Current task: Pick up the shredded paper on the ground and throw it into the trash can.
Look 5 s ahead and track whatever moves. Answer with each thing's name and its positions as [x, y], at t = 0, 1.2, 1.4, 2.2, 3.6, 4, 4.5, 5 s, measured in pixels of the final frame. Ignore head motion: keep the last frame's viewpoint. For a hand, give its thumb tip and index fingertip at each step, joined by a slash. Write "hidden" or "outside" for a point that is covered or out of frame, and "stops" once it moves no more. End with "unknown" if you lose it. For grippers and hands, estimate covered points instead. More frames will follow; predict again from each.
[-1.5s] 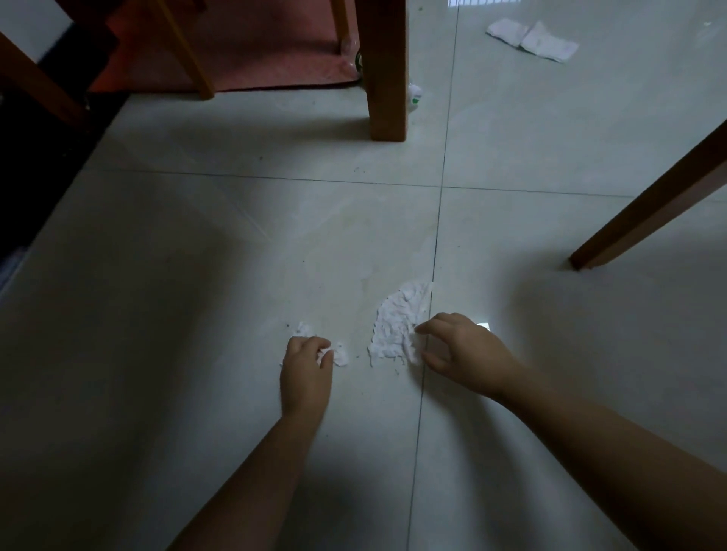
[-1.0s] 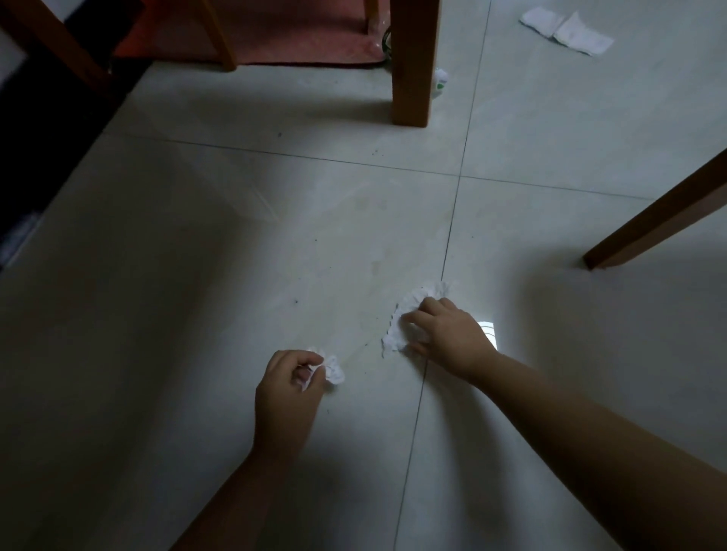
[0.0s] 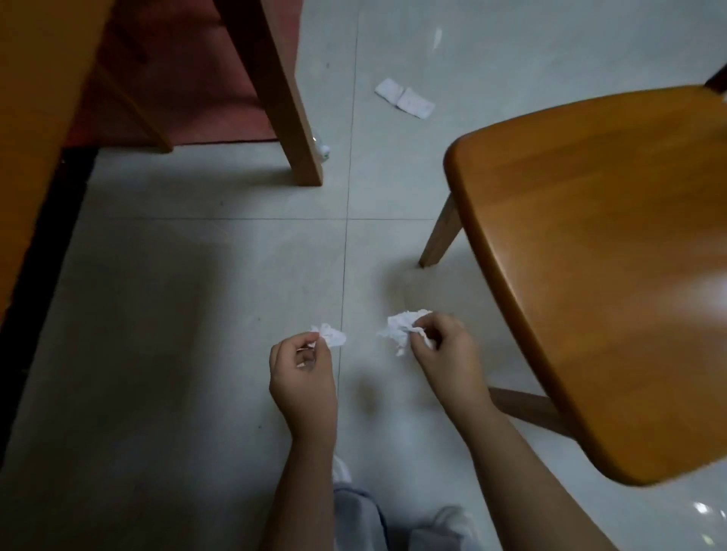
small crumpled white paper scrap: [327, 336] hidden hidden hidden hidden hidden hidden outside
larger ragged white paper scrap: [407, 328] hidden hidden hidden hidden hidden outside outside

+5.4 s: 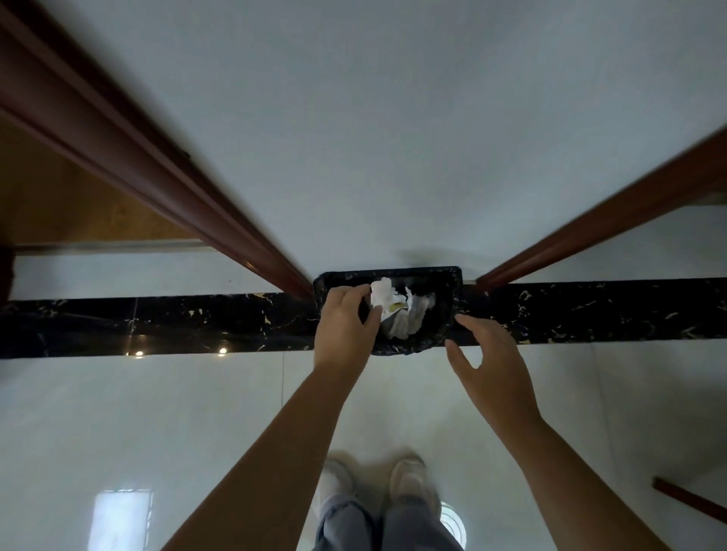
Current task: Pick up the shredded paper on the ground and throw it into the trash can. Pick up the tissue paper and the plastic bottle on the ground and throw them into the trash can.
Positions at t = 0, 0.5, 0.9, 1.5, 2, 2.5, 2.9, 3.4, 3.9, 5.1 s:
left hand: [374, 301]/[365, 282] [347, 446]/[343, 408] unknown
right hand: [448, 341]/[455, 315] [504, 468]/[525, 426] outside unknown

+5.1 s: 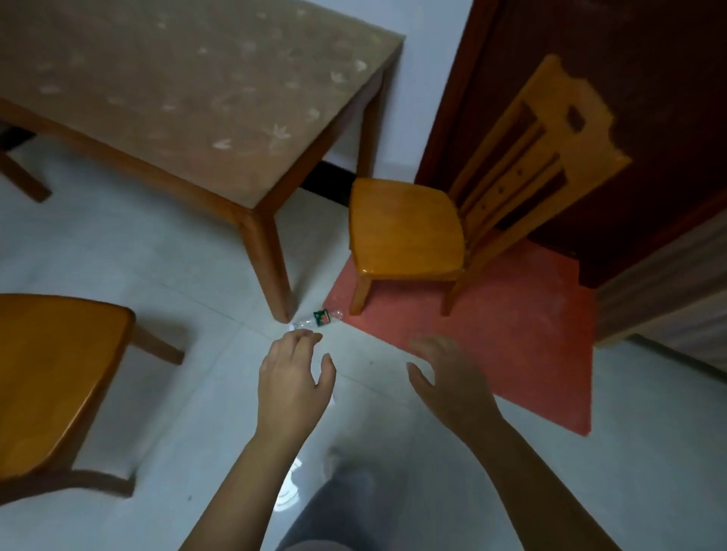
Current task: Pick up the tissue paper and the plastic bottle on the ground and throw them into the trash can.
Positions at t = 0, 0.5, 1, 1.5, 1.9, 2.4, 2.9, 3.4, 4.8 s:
folded white tissue: [313, 403] [313, 403] [313, 403] [313, 403] [313, 403] [313, 387] [317, 354] [309, 372] [375, 412]
clear plastic bottle with green label: [318, 319] [318, 319] [318, 319] [318, 319] [318, 319] [318, 319] [317, 318] [312, 344] [356, 365]
left hand: [324, 361]/[317, 344] [326, 333]/[314, 330] [325, 375]/[321, 381] [314, 404]/[311, 407] [314, 409]/[306, 412] [312, 392]/[311, 390] [310, 360]/[310, 356] [303, 379]/[303, 375] [368, 438]/[366, 431]
right hand: [409, 363]/[410, 347] [375, 296]/[365, 284] [341, 339]/[332, 337] [318, 384]/[311, 382] [307, 388]/[298, 386] [322, 361]/[315, 359] [323, 323]/[313, 313] [317, 349]/[304, 335] [374, 375]/[333, 352]

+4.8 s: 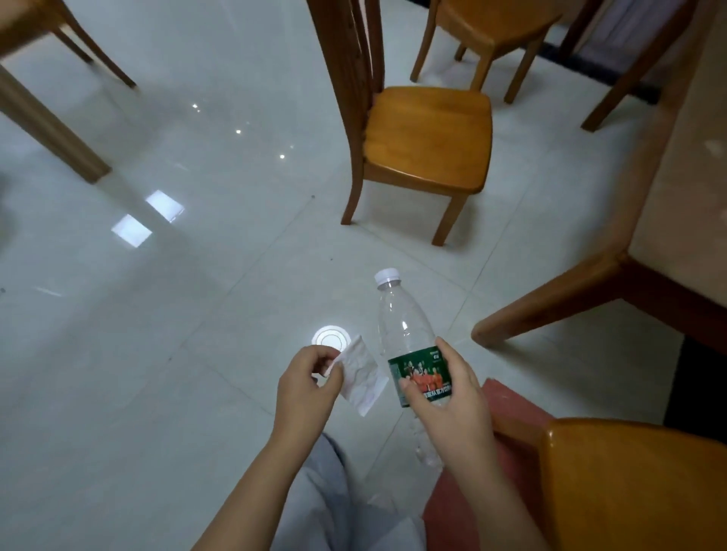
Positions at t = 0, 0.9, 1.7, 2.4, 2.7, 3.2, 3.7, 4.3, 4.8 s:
folded white tissue: [360, 375] [172, 102] outside outside outside outside outside outside outside
clear plastic bottle with green label: [416, 366] [257, 70] outside outside outside outside outside outside outside
left hand: [336, 364]/[342, 359] [133, 83]/[128, 69] outside outside outside outside outside outside outside
right hand: [401, 378]/[433, 332] [217, 47]/[236, 7] outside outside outside outside outside outside outside

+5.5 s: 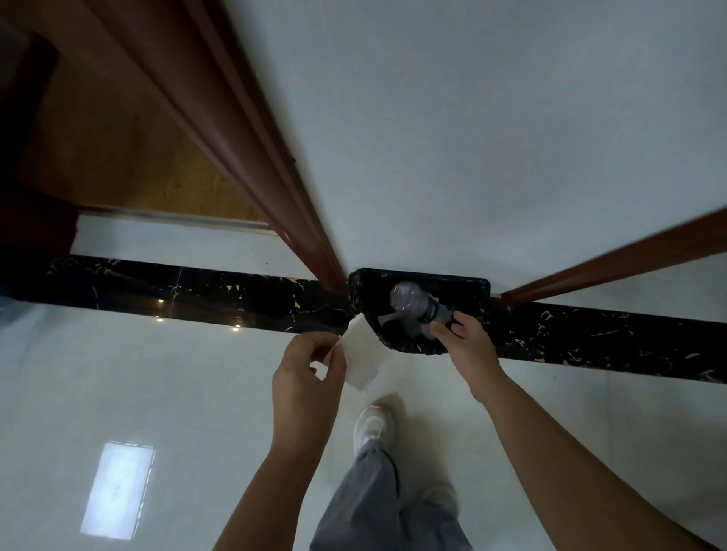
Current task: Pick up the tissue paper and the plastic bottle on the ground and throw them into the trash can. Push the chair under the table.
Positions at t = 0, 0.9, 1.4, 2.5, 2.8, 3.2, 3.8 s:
folded white tissue: [360, 352] [399, 313] [399, 313] hidden hidden hidden hidden
clear plastic bottle with green label: [419, 306] [453, 304] [453, 304] [453, 304] hidden hidden hidden
left hand: [341, 347]/[343, 342] [399, 322]/[392, 314] outside/[507, 462] unknown
right hand: [432, 322]/[447, 311] [503, 336]/[516, 305] outside/[715, 464] unknown

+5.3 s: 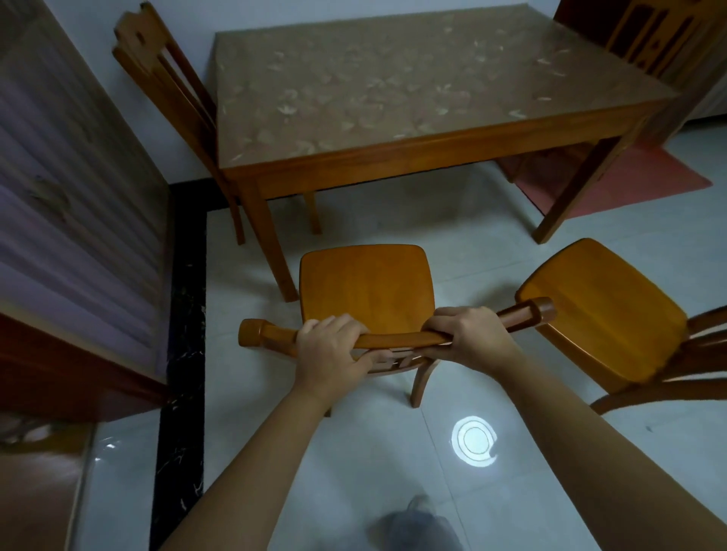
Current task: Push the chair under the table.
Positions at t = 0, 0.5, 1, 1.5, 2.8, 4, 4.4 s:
wooden slat-back chair: [373, 324] [381, 260] [379, 211] [390, 183] [418, 144] [419, 131] [427, 119]
left hand: [392, 343]/[365, 337] [394, 241]/[370, 243] [381, 177]/[362, 182] [394, 142]/[375, 150] [422, 114]/[404, 121] [414, 117]/[397, 120] [416, 124]/[401, 113]
right hand: [416, 345]/[424, 330] [412, 249]/[424, 243] [401, 182]/[410, 186] [410, 146]/[417, 150] [437, 110]/[439, 115] [430, 114]/[435, 117] [454, 123]/[454, 105]

